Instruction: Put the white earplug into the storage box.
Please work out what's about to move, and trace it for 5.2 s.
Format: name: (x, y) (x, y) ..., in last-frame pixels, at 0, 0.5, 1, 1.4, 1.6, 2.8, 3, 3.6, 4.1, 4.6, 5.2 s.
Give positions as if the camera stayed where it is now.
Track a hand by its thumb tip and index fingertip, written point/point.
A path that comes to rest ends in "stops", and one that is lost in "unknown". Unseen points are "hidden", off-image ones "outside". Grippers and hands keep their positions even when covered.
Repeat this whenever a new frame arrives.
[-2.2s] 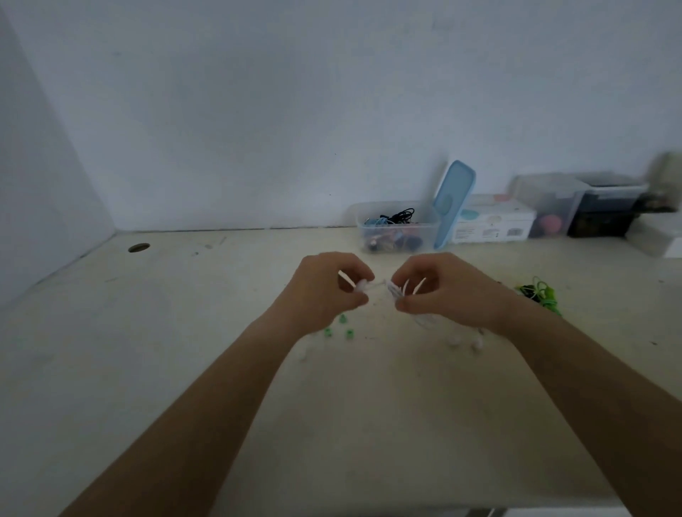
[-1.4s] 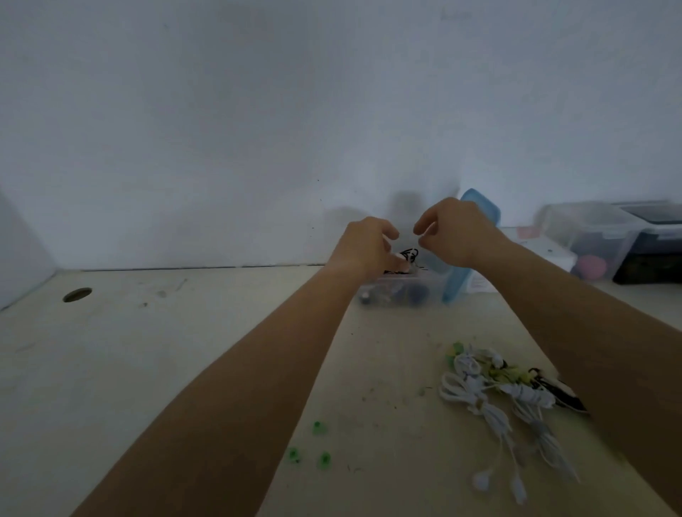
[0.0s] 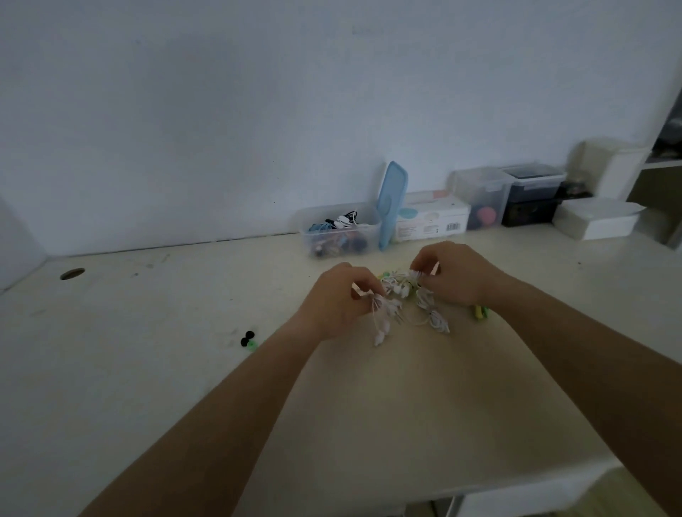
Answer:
white earphones tied with a band: (382, 310) (356, 289) (327, 290) (356, 324) (359, 341) (354, 342) (355, 342) (354, 350) stops
white silicone ear tip: hidden hidden hidden hidden hidden (191, 371) (209, 345) (292, 298) (297, 302) (301, 303) (303, 308)
left hand: (376, 303)/(383, 294) (356, 279)/(353, 278) (315, 278)/(303, 278) (349, 329)/(342, 320) (334, 333)/(337, 329) (188, 379)/(192, 365) (207, 355)/(210, 338) (285, 304)/(292, 294) (290, 306)/(295, 295) (295, 308)/(298, 296) (299, 313)/(298, 301)
right hand: (419, 277)/(412, 271) (404, 279)/(392, 269) (325, 308)/(322, 306) (348, 301)/(346, 290) (344, 306)/(338, 292) (315, 308)/(316, 306) (314, 302)/(308, 299) (311, 302)/(309, 293) (308, 301)/(305, 294) (310, 304)/(306, 294) (313, 310)/(307, 299)

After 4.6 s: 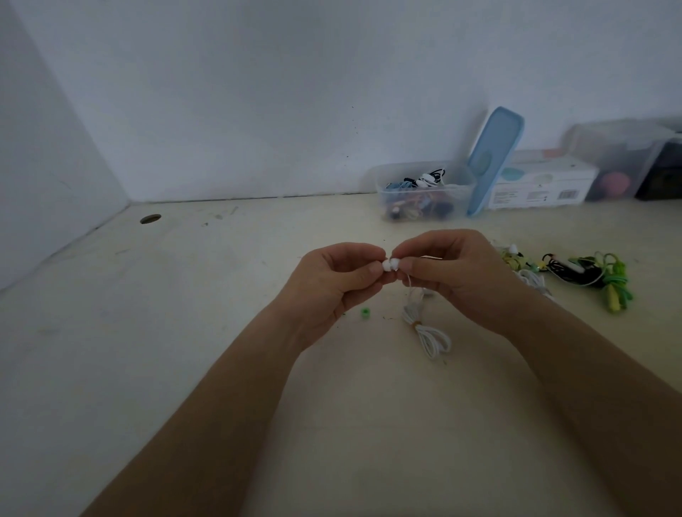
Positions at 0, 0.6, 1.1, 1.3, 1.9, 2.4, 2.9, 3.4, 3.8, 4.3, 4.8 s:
white earphones tied with a band: (424, 328) (424, 328) (423, 330) (423, 329) (423, 330) (423, 330) (425, 330) (424, 330) (424, 329) (426, 322) (397, 339)
white silicone ear tip: (387, 265) (389, 271) (389, 272) (389, 271) (389, 269) (390, 269) (391, 264) (388, 263) (388, 283) hidden hidden
left hand: (378, 270)/(384, 256) (385, 277)/(384, 262) (385, 277)/(385, 263) (385, 275)/(384, 263) (383, 273)/(384, 259) (384, 272)/(386, 258) (384, 267)/(388, 256) (398, 269)/(393, 260) (397, 289)/(396, 280) (405, 328)/(397, 311) (306, 337)/(302, 324)
right hand: (401, 266)/(393, 255) (404, 275)/(394, 261) (401, 274)/(395, 260) (400, 273)/(396, 260) (400, 270)/(396, 257) (402, 270)/(396, 257) (404, 266)/(397, 253) (428, 251)/(416, 249) (430, 283)/(414, 279) (405, 267)/(401, 244) (367, 293)/(362, 289)

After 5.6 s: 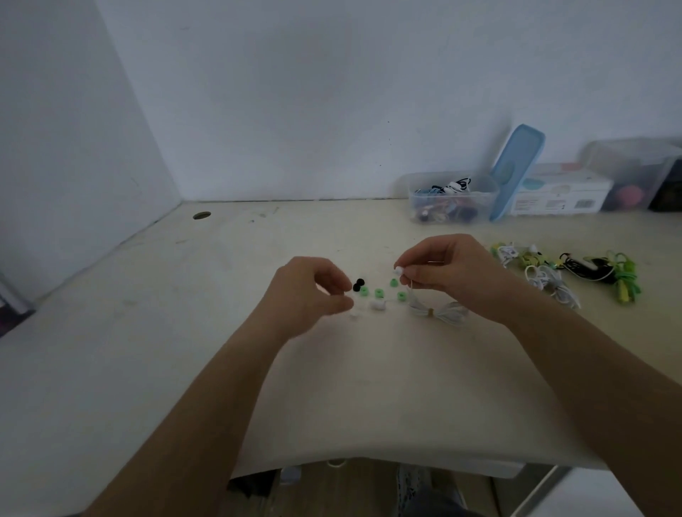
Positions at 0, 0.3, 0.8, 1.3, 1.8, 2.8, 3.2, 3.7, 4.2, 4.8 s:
white earphones tied with a band: (432, 311) (435, 308) (438, 305) (437, 306) (436, 307) (436, 308) (436, 309) (437, 307) (419, 300) (418, 265)
white silicone ear tip: (351, 295) (397, 253) (404, 250) (412, 251) (411, 254) (413, 259) (415, 260) (416, 258) (411, 271) hidden
left hand: (351, 303)/(348, 290) (402, 259)/(394, 240) (397, 250)/(393, 235) (410, 256)/(403, 238) (408, 258)/(403, 240) (410, 261)/(409, 247) (411, 265)/(411, 249) (412, 258)/(415, 246) (412, 272)/(412, 264) (392, 251)/(397, 244)
right hand: (405, 273)/(400, 267) (419, 259)/(416, 250) (425, 254)/(421, 245) (421, 257)/(420, 245) (422, 258)/(420, 245) (426, 264)/(420, 252) (424, 263)/(420, 253) (427, 261)/(422, 252) (416, 319)/(419, 299) (416, 262)/(416, 257)

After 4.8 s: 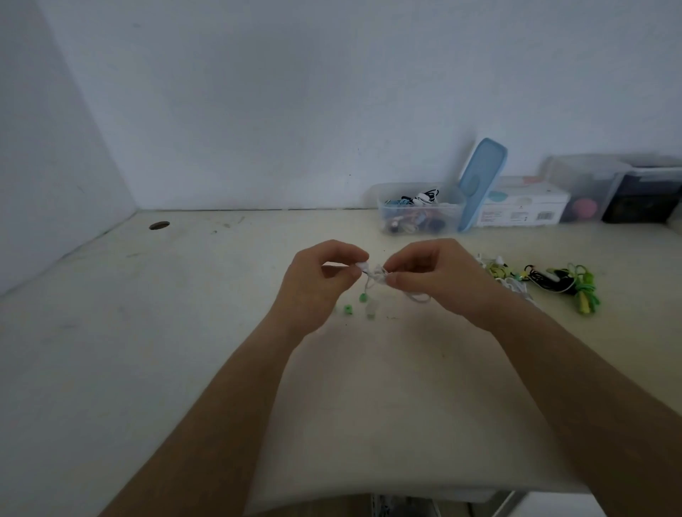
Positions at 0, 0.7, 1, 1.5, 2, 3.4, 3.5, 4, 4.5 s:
white earphones tied with a band: (387, 280) (421, 179) (418, 177) (440, 192) stops
white earphones with tightly wound cord: (508, 285) (508, 285) (508, 285) (508, 285) (508, 285) (451, 322) (461, 341) (459, 351) (445, 342)
left hand: (360, 266)/(365, 259) (411, 183)/(412, 175) (412, 180)/(410, 173) (418, 191)/(423, 188) (473, 300)/(484, 285) (404, 309)/(408, 304) (410, 319)/(412, 317) (417, 341)/(414, 324) (357, 316)/(359, 302)
right hand: (385, 278)/(384, 272) (427, 157)/(430, 152) (425, 156)/(428, 153) (468, 171)/(453, 169) (504, 284)/(500, 277) (428, 304)/(423, 311) (423, 325)/(426, 326) (410, 334)/(415, 322) (403, 312)/(402, 308)

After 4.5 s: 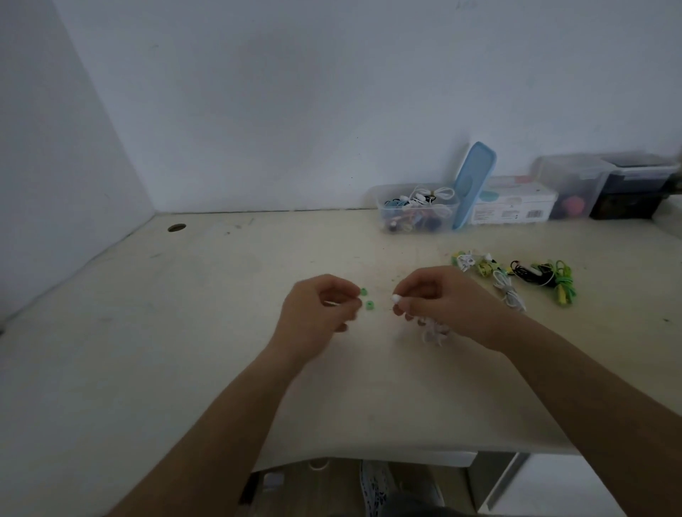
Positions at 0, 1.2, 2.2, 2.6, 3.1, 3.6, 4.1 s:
white earphones with tightly wound cord: (430, 328) (389, 284) (393, 285) (396, 288) (398, 291) stops
white silicone ear tip: hidden (351, 261) (362, 258) (362, 263) (364, 267) stops
left hand: (357, 307)/(358, 295) (357, 265)/(351, 255) (357, 261)/(362, 251) (358, 266)/(363, 255) (359, 271)/(363, 261) stops
right hand: (397, 303)/(396, 299) (365, 259)/(361, 258) (373, 257)/(370, 257) (371, 263)/(370, 261) (375, 267)/(370, 266) stops

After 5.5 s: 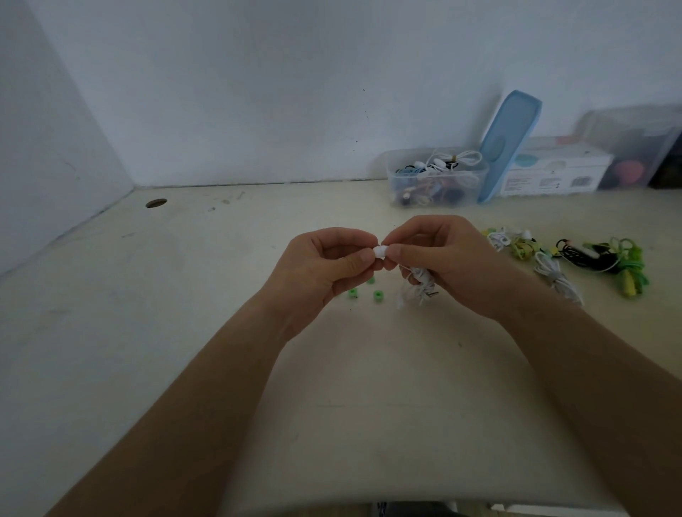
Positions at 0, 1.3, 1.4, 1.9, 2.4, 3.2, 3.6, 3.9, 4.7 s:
white earphones with tightly wound cord: (418, 281) (419, 276) (413, 281) (412, 289) (415, 279) (404, 290) (405, 285) (407, 285) (410, 291)
white silicone ear tip: (378, 253) (401, 229) (401, 240) hidden hidden hidden hidden hidden hidden
white silicone ear tip: hidden hidden hidden hidden hidden (353, 254) (362, 250) (365, 246) (369, 257)
left hand: (371, 256)/(376, 243) (386, 278)/(373, 262) (383, 277)/(368, 262) (387, 269)/(378, 257) (344, 273)/(339, 271) (353, 258)/(349, 242) (359, 255)/(359, 234) (360, 254)/(357, 231) (366, 257)/(362, 238)
right hand: (388, 253)/(384, 249) (406, 233)/(398, 220) (403, 242)/(379, 228) (382, 247)/(385, 254) (390, 237)/(380, 244) (375, 257)/(370, 253) (377, 251)/(374, 248) (380, 249)/(375, 246) (386, 255)/(373, 254)

